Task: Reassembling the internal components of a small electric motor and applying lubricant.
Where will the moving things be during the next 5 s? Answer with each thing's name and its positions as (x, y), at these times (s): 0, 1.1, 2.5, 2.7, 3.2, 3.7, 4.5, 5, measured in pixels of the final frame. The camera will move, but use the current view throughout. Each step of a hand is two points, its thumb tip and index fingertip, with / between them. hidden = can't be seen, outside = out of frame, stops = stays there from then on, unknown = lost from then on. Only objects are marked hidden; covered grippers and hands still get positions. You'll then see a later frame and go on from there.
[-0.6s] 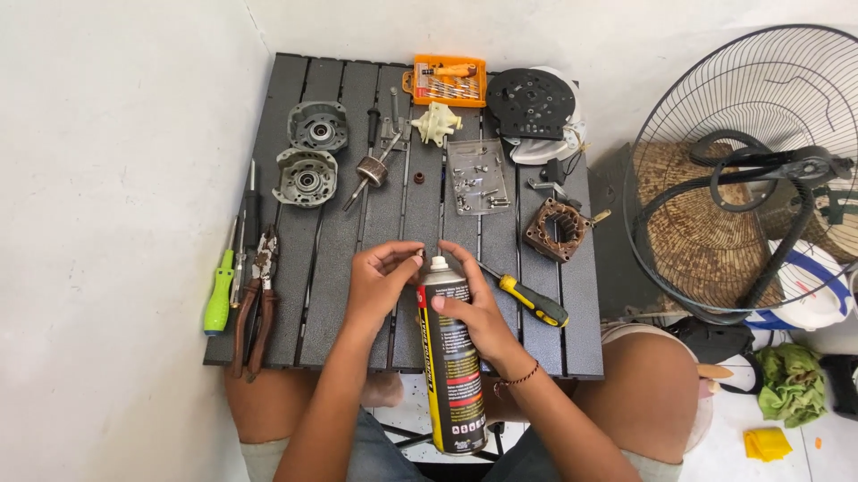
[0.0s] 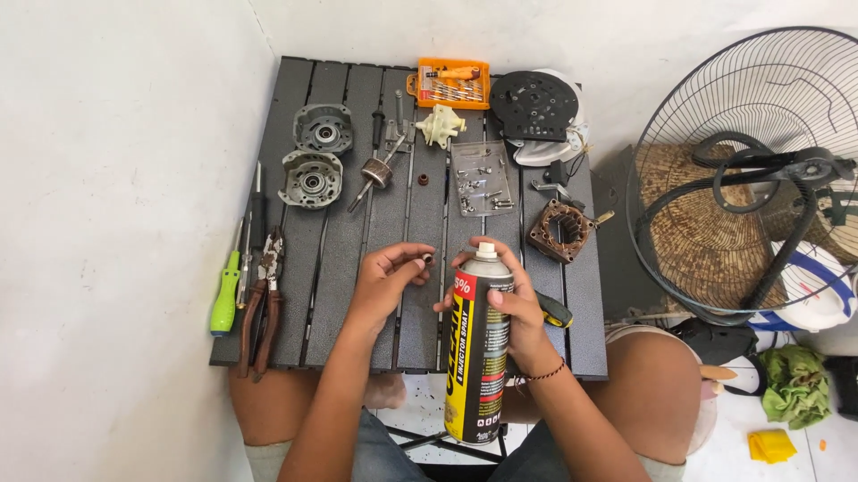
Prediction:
small metal bushing: (428, 258) (425, 259) (419, 255) (419, 255) (415, 246) hidden hidden hidden
right hand: (493, 300)/(472, 242) (466, 284)/(457, 246) stops

